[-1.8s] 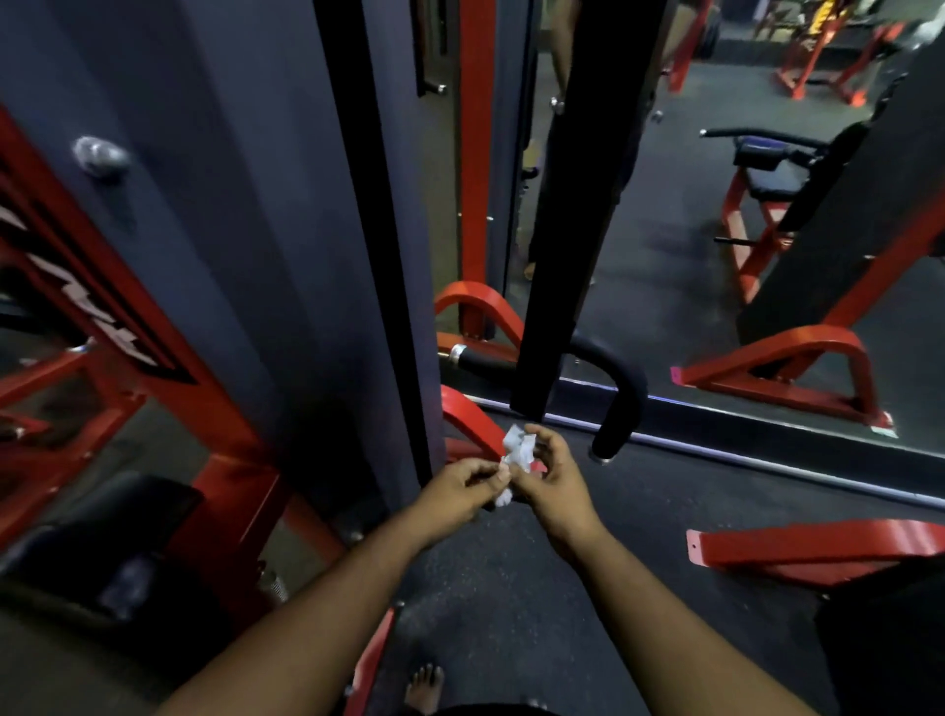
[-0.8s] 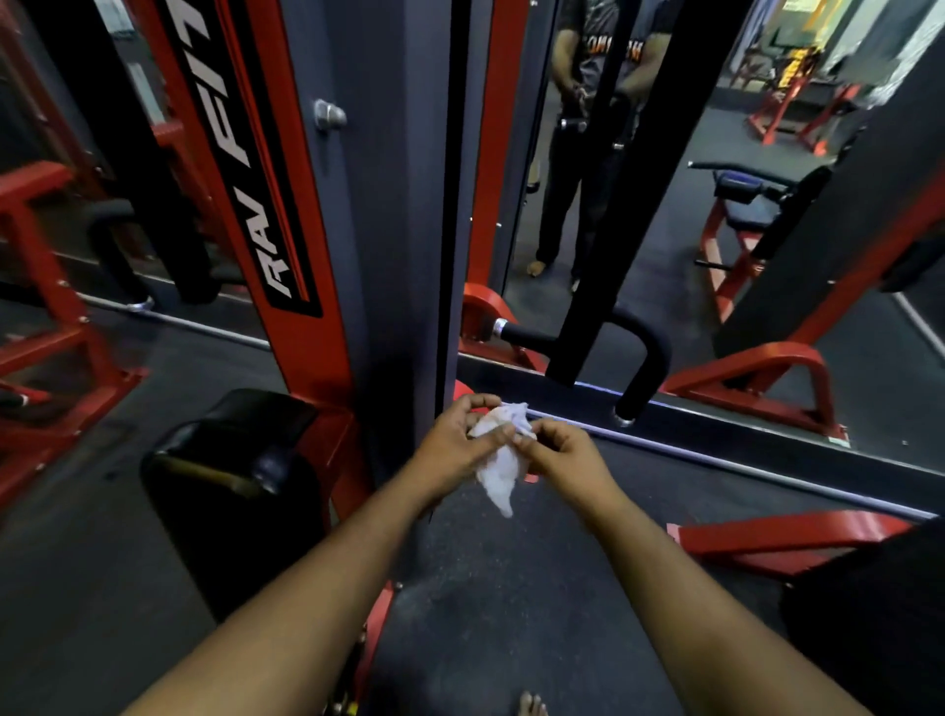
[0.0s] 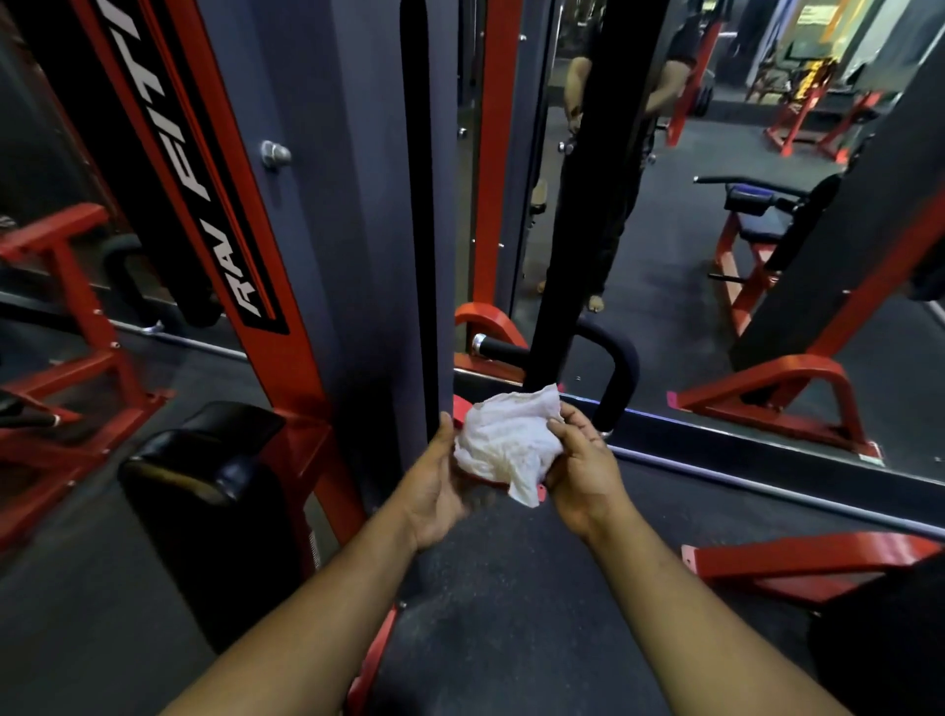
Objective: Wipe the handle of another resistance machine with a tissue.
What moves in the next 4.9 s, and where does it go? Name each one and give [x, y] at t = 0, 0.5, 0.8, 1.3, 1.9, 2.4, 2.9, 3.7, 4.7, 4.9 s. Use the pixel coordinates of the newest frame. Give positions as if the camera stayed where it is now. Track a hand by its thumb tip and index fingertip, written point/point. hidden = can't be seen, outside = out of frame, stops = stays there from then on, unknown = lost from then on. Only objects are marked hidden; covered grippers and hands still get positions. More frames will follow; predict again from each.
white tissue: [509, 438] [503, 453] [502, 441] [514, 427] [494, 443] [504, 440] [493, 398] [500, 405] [511, 336] [492, 333]
left hand: [451, 414]/[497, 427] [479, 420]/[454, 411] [474, 429]/[473, 389] [463, 413]/[472, 401] [485, 406]/[486, 405] [482, 412]/[499, 433] [463, 402]/[461, 404] [486, 394]/[492, 392] [462, 375]/[475, 356] [455, 375]/[474, 354]
right hand: [545, 424]/[542, 407] [557, 421]/[567, 411] [541, 433]/[537, 400] [556, 426]/[562, 425] [547, 483]/[540, 429] [505, 430]/[505, 418] [511, 408]/[500, 389] [535, 403]/[531, 366] [504, 364]/[509, 354] [499, 350]/[501, 346]

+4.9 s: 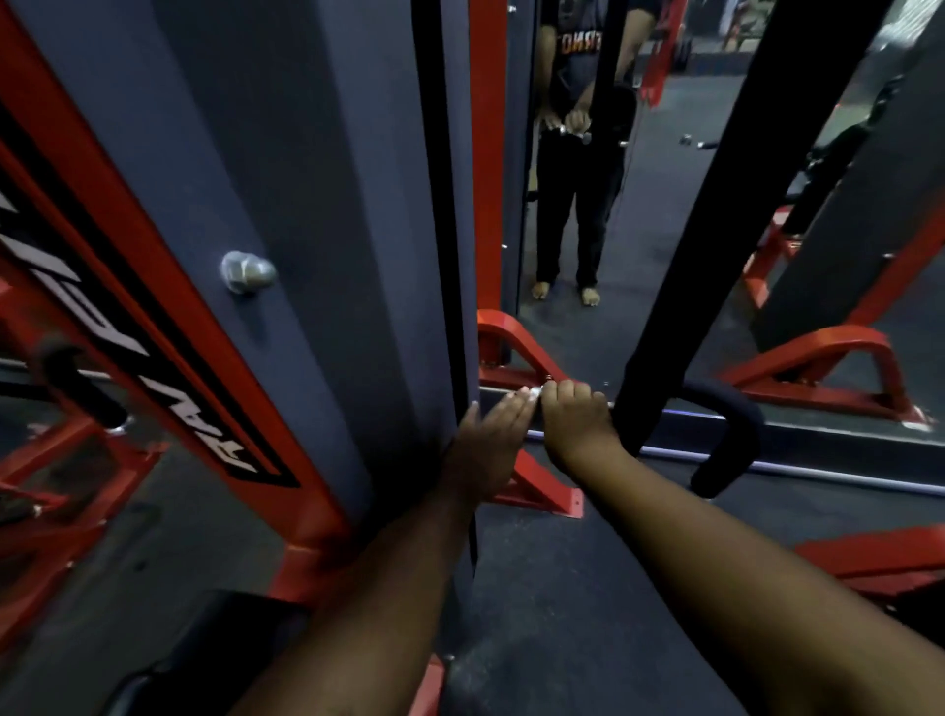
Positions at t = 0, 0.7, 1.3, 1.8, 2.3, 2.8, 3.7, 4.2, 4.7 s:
white tissue: [540, 391] hidden hidden hidden hidden hidden [691, 378] [752, 414] [743, 410]
left hand: [504, 453]/[520, 417] [505, 443]/[525, 407] [514, 437]/[528, 412] [507, 440]/[524, 404] [504, 439]/[524, 405] [502, 443]/[519, 403] [588, 420]/[592, 398] [586, 419]/[587, 390] [585, 419]/[582, 389]
right hand: [554, 414]/[553, 404] [555, 410]/[557, 406] [562, 405]/[564, 407] [550, 398]/[552, 406] [549, 397]/[556, 403] [579, 490]/[561, 470] [680, 406]/[694, 391] [698, 425]/[720, 421] [696, 416]/[716, 407]

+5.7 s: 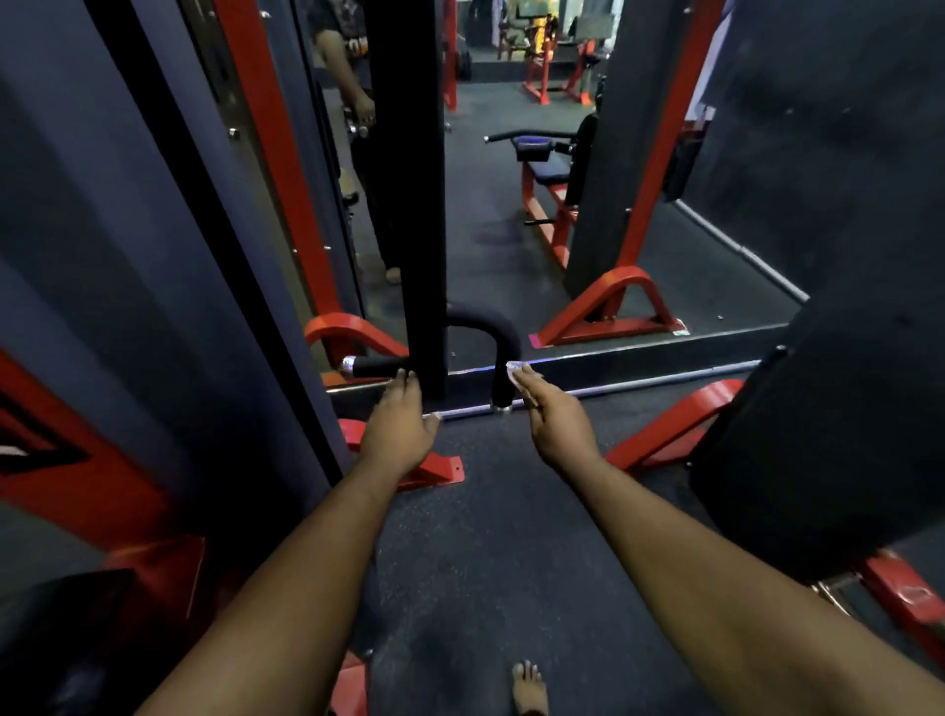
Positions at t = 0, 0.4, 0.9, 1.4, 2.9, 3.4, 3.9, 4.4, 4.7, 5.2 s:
white tissue: [517, 372] [632, 485] outside outside outside outside outside outside outside outside
left hand: [436, 415]/[410, 373] [582, 502]/[566, 443] outside/[846, 629] outside outside outside outside outside outside outside
right hand: [533, 402]/[514, 366] [638, 497]/[624, 474] outside/[909, 689] outside outside outside outside outside outside outside

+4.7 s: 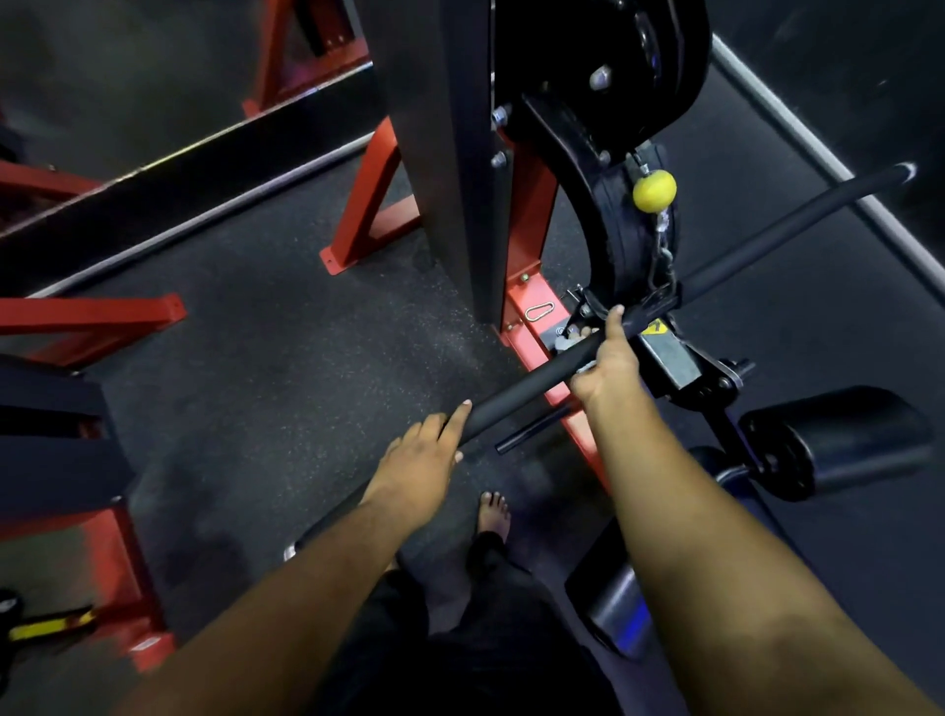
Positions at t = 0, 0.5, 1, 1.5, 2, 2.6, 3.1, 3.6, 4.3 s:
white tissue: [576, 345] [604, 337] [608, 349] [582, 364] [587, 344] [577, 343] [624, 337] [578, 350] [560, 372]
right hand: [607, 302]/[591, 323] [604, 300]/[605, 311] [613, 307]/[597, 316] [641, 311]/[578, 320] [647, 296]/[599, 315] [600, 301]/[585, 327] [630, 338]/[622, 331] [555, 381]/[593, 345] [549, 419]/[559, 367]

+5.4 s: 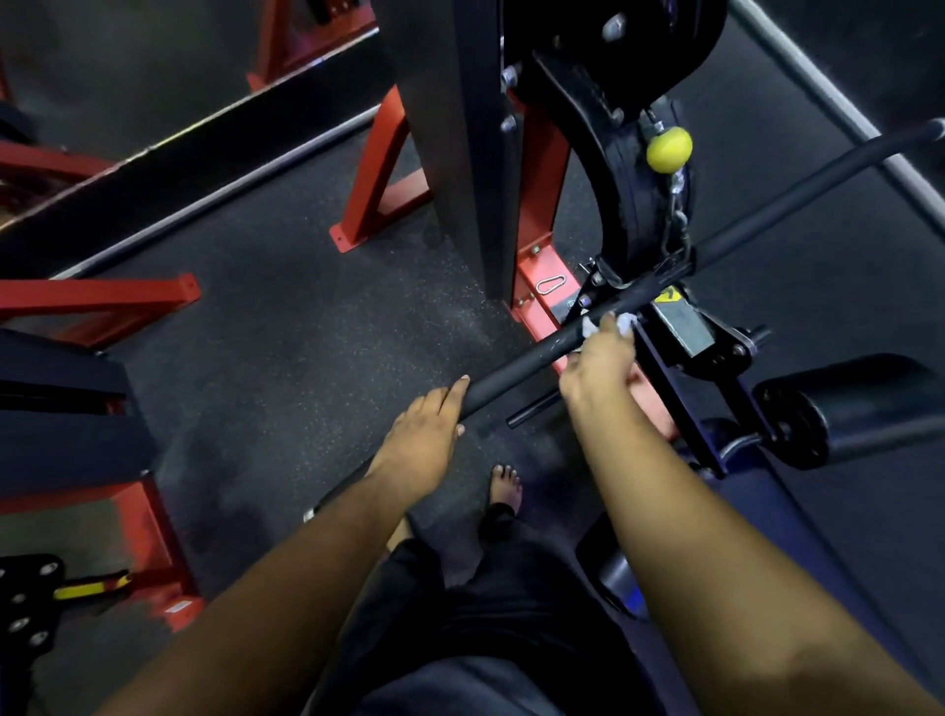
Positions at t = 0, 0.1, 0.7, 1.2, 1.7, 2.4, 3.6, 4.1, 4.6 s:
white tissue: [610, 326] [599, 335] [580, 313] [576, 316] [526, 349] [555, 321] [505, 384] [513, 382] [537, 358]
left hand: [457, 420]/[456, 370] [458, 420]/[457, 370] [459, 426]/[458, 374] [463, 425]/[461, 373] [463, 423]/[461, 372] [456, 421]/[456, 370] [425, 447]/[413, 407] [425, 455]/[417, 413] [427, 459]/[419, 417]
right hand: [599, 316]/[606, 304] [568, 305]/[565, 313] [603, 288]/[596, 305] [594, 288]/[595, 302] [527, 331]/[528, 341] [549, 311]/[547, 327] [477, 396]/[490, 369] [495, 421]/[507, 367] [507, 374]/[539, 352]

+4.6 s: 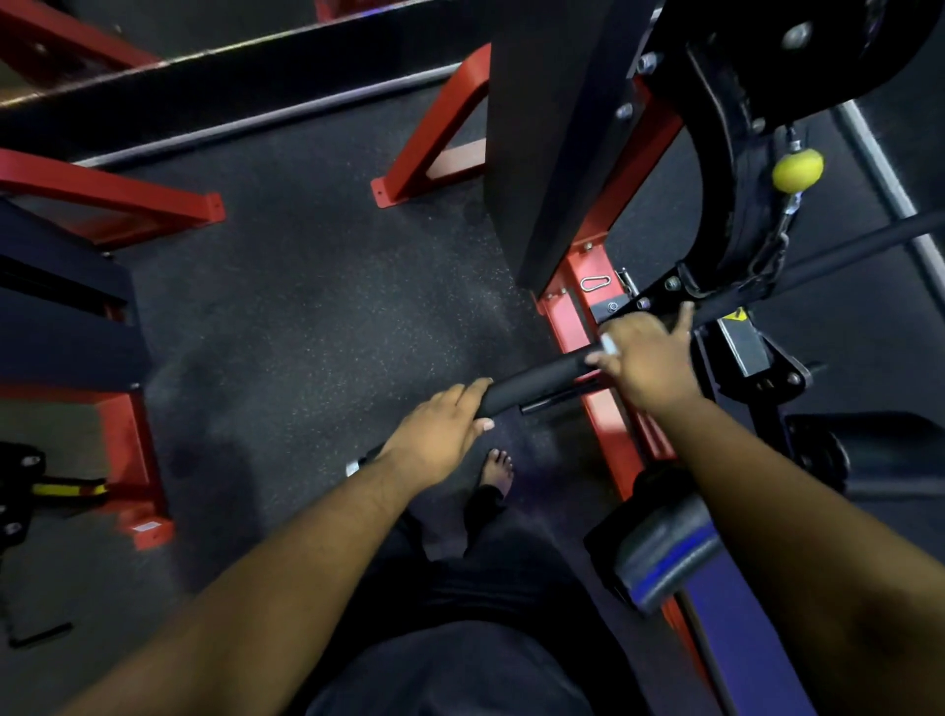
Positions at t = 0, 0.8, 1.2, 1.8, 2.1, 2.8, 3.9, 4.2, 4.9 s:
white tissue: [610, 345] [615, 344] [652, 325] [645, 325] [644, 313] [539, 360] [644, 330] [561, 358] hidden
left hand: [490, 420]/[483, 379] [483, 413]/[479, 371] [484, 413]/[478, 372] [481, 407]/[477, 371] [479, 406]/[475, 370] [442, 420]/[435, 386] [396, 444]/[397, 404] [396, 442]/[397, 402] [394, 457]/[398, 411]
right hand: [584, 354]/[605, 341] [557, 366]/[603, 327] [626, 321]/[654, 311] [605, 319]/[666, 329] [665, 289]/[659, 305] [570, 333]/[540, 344] [642, 339]/[645, 317] [525, 367]/[537, 345] [470, 395]/[479, 362]

